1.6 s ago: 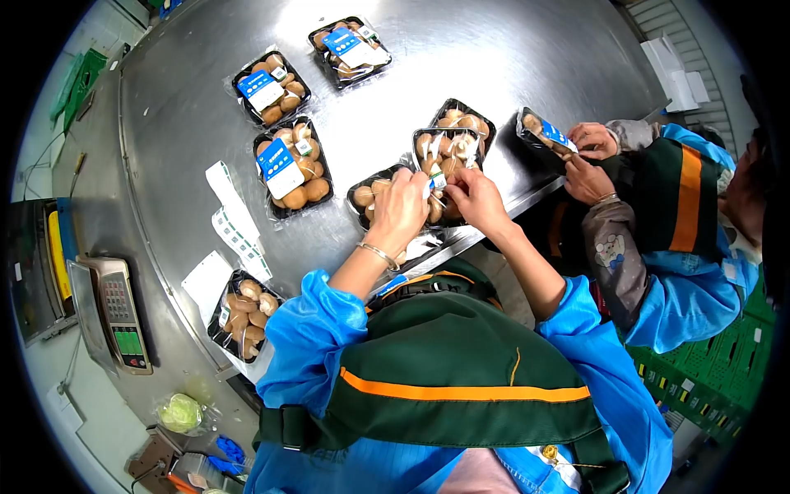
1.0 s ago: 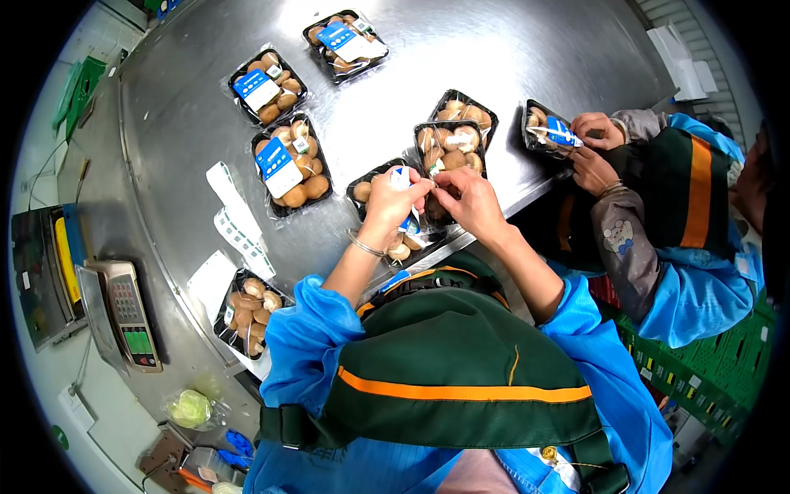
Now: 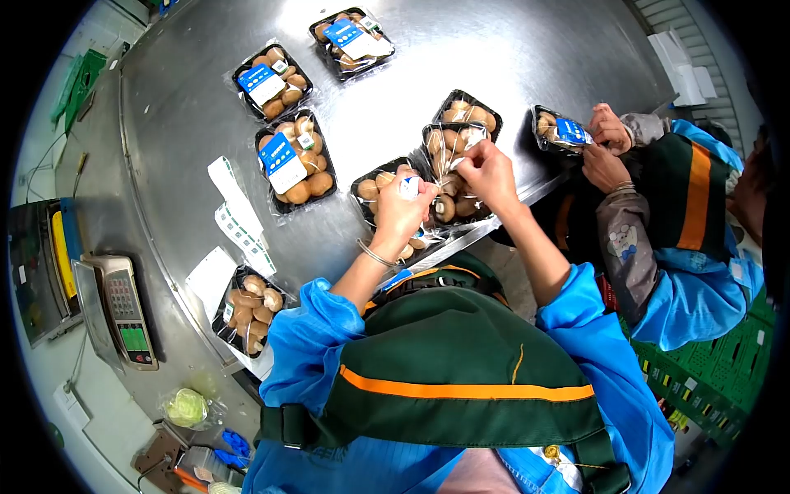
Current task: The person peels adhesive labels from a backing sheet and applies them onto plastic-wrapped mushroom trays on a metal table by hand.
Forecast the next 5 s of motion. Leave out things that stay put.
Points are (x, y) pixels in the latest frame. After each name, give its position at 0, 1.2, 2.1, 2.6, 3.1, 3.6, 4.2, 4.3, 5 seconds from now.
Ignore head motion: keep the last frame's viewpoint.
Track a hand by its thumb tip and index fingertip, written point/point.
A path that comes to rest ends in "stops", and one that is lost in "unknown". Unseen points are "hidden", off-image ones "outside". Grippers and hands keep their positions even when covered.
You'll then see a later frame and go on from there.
bunch of peeled blue and white labels: (410, 191) (294, 253) (286, 267) (238, 181) (251, 224) (241, 249) (261, 196) (270, 209) (281, 226)
wrapped black mushroom tray: (296, 161) (296, 161) (290, 164) (273, 191) (257, 229) stops
wrapped black mushroom tray: (273, 83) (273, 83) (273, 83) (273, 83) (273, 83) (271, 84) (296, 149) (305, 154) (333, 170)
wrapped black mushroom tray: (456, 175) (357, 227) stops
blue and white product label: (283, 162) (283, 162) (281, 164) (262, 205) (254, 219) (254, 247) hidden hidden hidden
blue and white product label: (262, 83) (262, 83) (262, 83) (262, 83) (262, 83) (260, 83) (281, 148) (288, 157) (317, 171)
left hand: (436, 189)/(422, 191) (261, 225)/(279, 221) (250, 236)/(267, 231) (249, 166)/(244, 169) (207, 211)/(239, 186) (241, 243)/(232, 225) (267, 180)/(261, 177) (275, 195)/(276, 187) (286, 209)/(281, 198)
right hand: (463, 160)/(470, 160) (310, 127)/(303, 121) (284, 145)/(289, 133) (270, 182)/(270, 177) (270, 183)/(275, 181) (271, 101)/(260, 88) (286, 175)/(273, 169) (292, 207)/(279, 201) (298, 169)/(304, 158)

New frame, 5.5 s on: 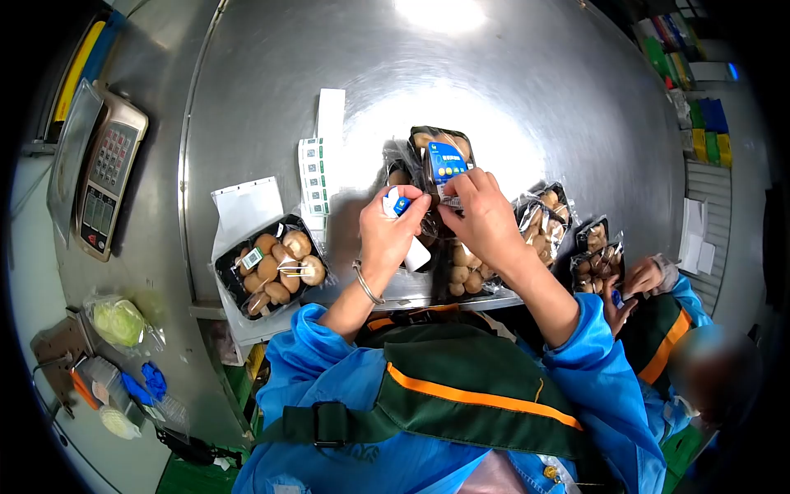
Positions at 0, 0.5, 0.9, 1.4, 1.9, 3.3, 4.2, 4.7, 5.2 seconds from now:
bunch of peeled blue and white labels: (399, 207) (395, 202) (402, 174) (405, 189) (402, 194) (403, 211) (401, 212) (390, 194) (406, 275)
wrapped black mushroom tray: (443, 175) (442, 182) (450, 194) (455, 208) (450, 209) (457, 217) (444, 230) (444, 217) (479, 231)
blue and white product label: (447, 169) (443, 177) (453, 196) (454, 226) (449, 226) (455, 228) (443, 256) (495, 332) (420, 280)
left hand: (427, 199)/(420, 199) (417, 194)/(405, 184) (429, 168)/(425, 167) (425, 182)/(425, 181) (425, 194)/(427, 194) (424, 205)/(421, 203) (420, 205)/(420, 205) (404, 178)/(403, 179) (401, 240)/(402, 227)
right hand: (448, 212)/(454, 192) (460, 176)/(465, 153) (447, 176)/(442, 155) (450, 200)/(447, 193) (447, 202)/(443, 186) (465, 270)/(463, 266) (468, 269)/(461, 262) (509, 333)/(524, 333) (443, 310)/(457, 264)

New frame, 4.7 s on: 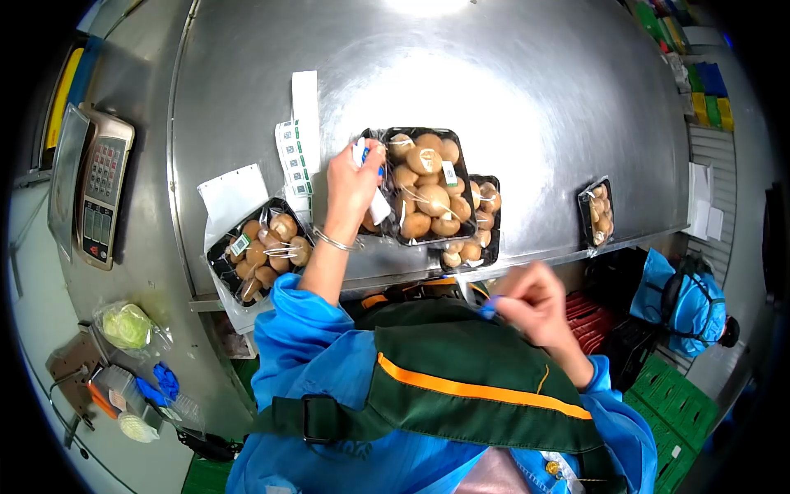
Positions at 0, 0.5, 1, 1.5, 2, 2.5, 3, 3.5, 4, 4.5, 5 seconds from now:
bunch of peeled blue and white labels: (368, 167) (378, 243) (415, 217) (411, 218) (407, 217) (406, 216) (338, 291) (214, 275) (304, 294) (393, 256) hidden
wrapped black mushroom tray: (427, 184) (454, 191) (432, 184) (430, 184) (431, 186) (428, 186) (433, 195) (433, 195) (433, 195) hidden hidden
wrapped black mushroom tray: (260, 252) (260, 252) (260, 252) (260, 252) (260, 252) (260, 252) (260, 252) (270, 246) (413, 269) (474, 238) (492, 275)
blue and white product label: (481, 300) (395, 248) hidden hidden hidden hidden hidden hidden hidden hidden hidden
small green and white sticker: (239, 245) (239, 245) (239, 245) (239, 245) (239, 245) (239, 245) (239, 245) (257, 236) (435, 256) (485, 233) hidden
left hand: (380, 148)/(380, 150) (369, 207)/(371, 195) (439, 218)/(426, 194) (436, 218)/(424, 196) (428, 216)/(419, 197) (428, 216)/(418, 196) (337, 257)/(349, 247) (229, 267)/(218, 276) (352, 280)/(336, 285) (436, 248)/(426, 235) (515, 285)/(486, 256)
right hand: (499, 301)/(517, 301) (424, 280)/(432, 228) (451, 194)/(462, 184) (451, 203)/(459, 184) (459, 208)/(455, 190) (463, 191)/(465, 191) (399, 317)/(379, 306) (482, 171)/(485, 174) (471, 272)/(517, 228) (494, 259)/(506, 235) (532, 253)/(536, 255)

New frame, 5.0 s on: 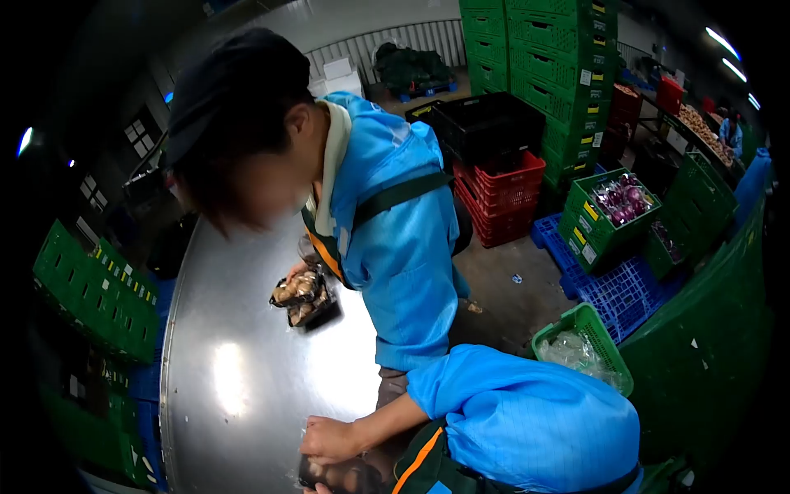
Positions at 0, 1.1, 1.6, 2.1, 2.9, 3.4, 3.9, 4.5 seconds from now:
bunch of peeled blue and white labels: hidden outside outside outside outside (301, 458) (293, 470) (323, 480)
wrapped black mushroom tray: (339, 473) (304, 464) (291, 470) (297, 468) (295, 459) (266, 417) hidden hidden
small green and white sticker: hidden hidden (285, 457) (298, 448) (281, 353) hidden hidden hidden
left hand: (318, 485)/(315, 492) (309, 483)/(310, 490) (299, 493)/outside (300, 492)/outside (296, 485)/(297, 492) (270, 459)/(275, 440) (268, 482)/(271, 461) outside/(307, 466)
right hand: (316, 460)/(319, 454) (300, 456)/(296, 453) (295, 466)/(284, 460) (285, 433)/(282, 430) (281, 356)/(282, 353) (308, 446)/(300, 447) (332, 475)/(294, 465) (336, 475)/(318, 474)

